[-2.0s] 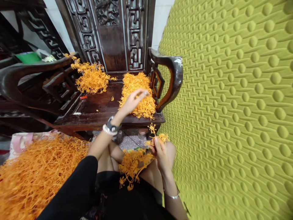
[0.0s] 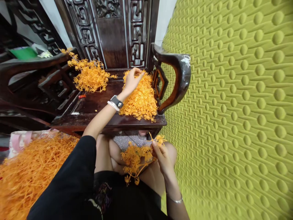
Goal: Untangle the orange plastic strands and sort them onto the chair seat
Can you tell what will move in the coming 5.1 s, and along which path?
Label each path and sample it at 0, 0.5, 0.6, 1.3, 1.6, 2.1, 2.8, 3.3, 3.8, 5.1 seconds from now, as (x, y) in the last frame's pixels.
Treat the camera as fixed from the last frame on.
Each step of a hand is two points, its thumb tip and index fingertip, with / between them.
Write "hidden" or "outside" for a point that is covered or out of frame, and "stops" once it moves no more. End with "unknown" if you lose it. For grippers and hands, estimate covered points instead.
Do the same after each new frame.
tangled bunch of orange plastic strands: (138, 159) (139, 169) (136, 169) (137, 168) (141, 161) (146, 161) (145, 170) (141, 156) (134, 158) (132, 152)
left hand: (145, 73)/(142, 75) (150, 149)/(143, 147) (148, 151)/(140, 148) (138, 81)/(136, 85) (141, 72)/(141, 80) (156, 136)/(146, 136) (142, 73)/(137, 88) (142, 83)/(141, 79) (145, 130)/(141, 141) (140, 149)/(142, 138)
right hand: (153, 142)/(153, 153) (133, 157)/(139, 161) (132, 158)/(137, 162) (140, 146)/(143, 158) (145, 144)/(148, 154) (142, 150)/(151, 161) (145, 152)/(143, 166) (160, 131)/(154, 142) (143, 133)/(146, 147) (149, 126)/(143, 124)

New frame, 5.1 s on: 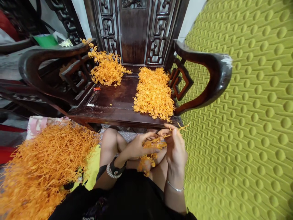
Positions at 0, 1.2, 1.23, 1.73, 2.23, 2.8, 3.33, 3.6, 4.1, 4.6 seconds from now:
tangled bunch of orange plastic strands: (151, 152) (149, 170) (149, 170) (133, 171) (131, 170) (142, 158) (140, 164) (140, 165) (135, 182) (158, 170)
right hand: (172, 128)/(165, 125) (177, 128)/(172, 144) (178, 129)/(172, 145) (169, 146)/(174, 164) unknown

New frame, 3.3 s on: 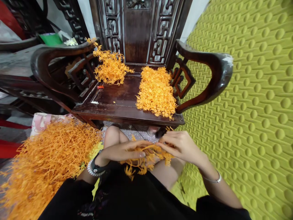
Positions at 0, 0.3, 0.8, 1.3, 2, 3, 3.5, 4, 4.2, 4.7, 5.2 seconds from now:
tangled bunch of orange plastic strands: (146, 156) (146, 157) (143, 171) (164, 161) (167, 134) (151, 172) (156, 178) (162, 176) (156, 172) (163, 175) (160, 181)
left hand: (144, 154)/(154, 146) (144, 146)/(149, 142) (139, 157)/(133, 156) (103, 131)/(96, 144) (174, 66)/(177, 65) (130, 169)/(123, 168) (124, 170)/(120, 177) (139, 177)/(126, 182) (153, 164)/(138, 167) (156, 163)/(152, 167) (154, 185)/(139, 178)
right hand: (158, 143)/(159, 144) (168, 137)/(167, 138) (143, 164)/(148, 165) (182, 156)/(182, 168) (175, 115)/(171, 129) (161, 185)/(172, 198) (178, 191)/(190, 202) unknown

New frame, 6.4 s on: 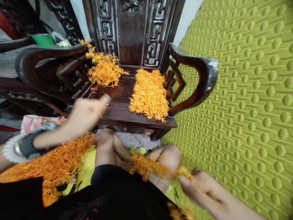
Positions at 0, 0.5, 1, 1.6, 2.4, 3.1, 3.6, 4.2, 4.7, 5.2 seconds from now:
tangled bunch of orange plastic strands: (158, 172) (152, 158) (157, 151) (150, 156) (144, 161) (143, 171) (161, 158) (153, 161) (157, 162) (150, 153)
right hand: (178, 176)/(198, 194) (166, 133)/(153, 126) (168, 131)/(155, 135) (160, 148)/(158, 165) (155, 158)/(154, 169) (153, 173)/(170, 187) (181, 160)/(194, 182) (151, 155)/(157, 167) (179, 169)/(180, 185) (158, 152)/(146, 150)

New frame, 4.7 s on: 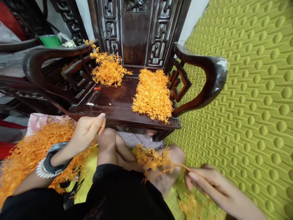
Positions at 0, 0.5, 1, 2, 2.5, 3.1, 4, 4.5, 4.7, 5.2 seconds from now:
tangled bunch of orange plastic strands: (160, 164) (154, 154) (170, 156) (164, 144) (156, 162) (152, 159) (150, 164) (148, 159) (153, 153) (157, 151)
left hand: (109, 121)/(104, 139) (145, 127)/(147, 141) (130, 132)/(117, 143) (169, 110)/(176, 103) (155, 161)/(154, 161) (151, 156)/(159, 154) unknown
right hand: (184, 172)/(184, 189) (162, 153)/(148, 151) (226, 150)/(224, 175) (204, 127)/(202, 138) (193, 156)/(182, 169) (152, 162)/(155, 140) (188, 182)/(185, 186) (180, 134)/(170, 138) (181, 132)/(170, 135) (180, 169)/(173, 164)

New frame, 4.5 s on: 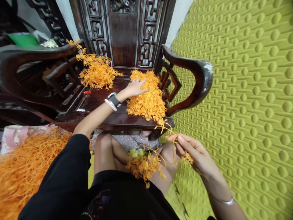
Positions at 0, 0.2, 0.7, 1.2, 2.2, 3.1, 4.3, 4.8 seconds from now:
tangled bunch of orange plastic strands: (149, 164) (153, 157) (157, 155) (156, 147) (159, 154) (165, 154) (179, 156) (144, 161)
left hand: (148, 90)/(147, 77) (154, 80)/(154, 77) (145, 152)/(136, 154) (150, 84)/(142, 75) (139, 88)/(127, 96) (165, 138)/(158, 150) (185, 187)/(184, 158) (149, 160)/(152, 154)
right hand: (178, 136)/(168, 140) (178, 134)/(168, 137) (180, 169)/(173, 165) (183, 133)/(173, 124) (221, 127)/(214, 132) (265, 91)/(254, 118) unknown

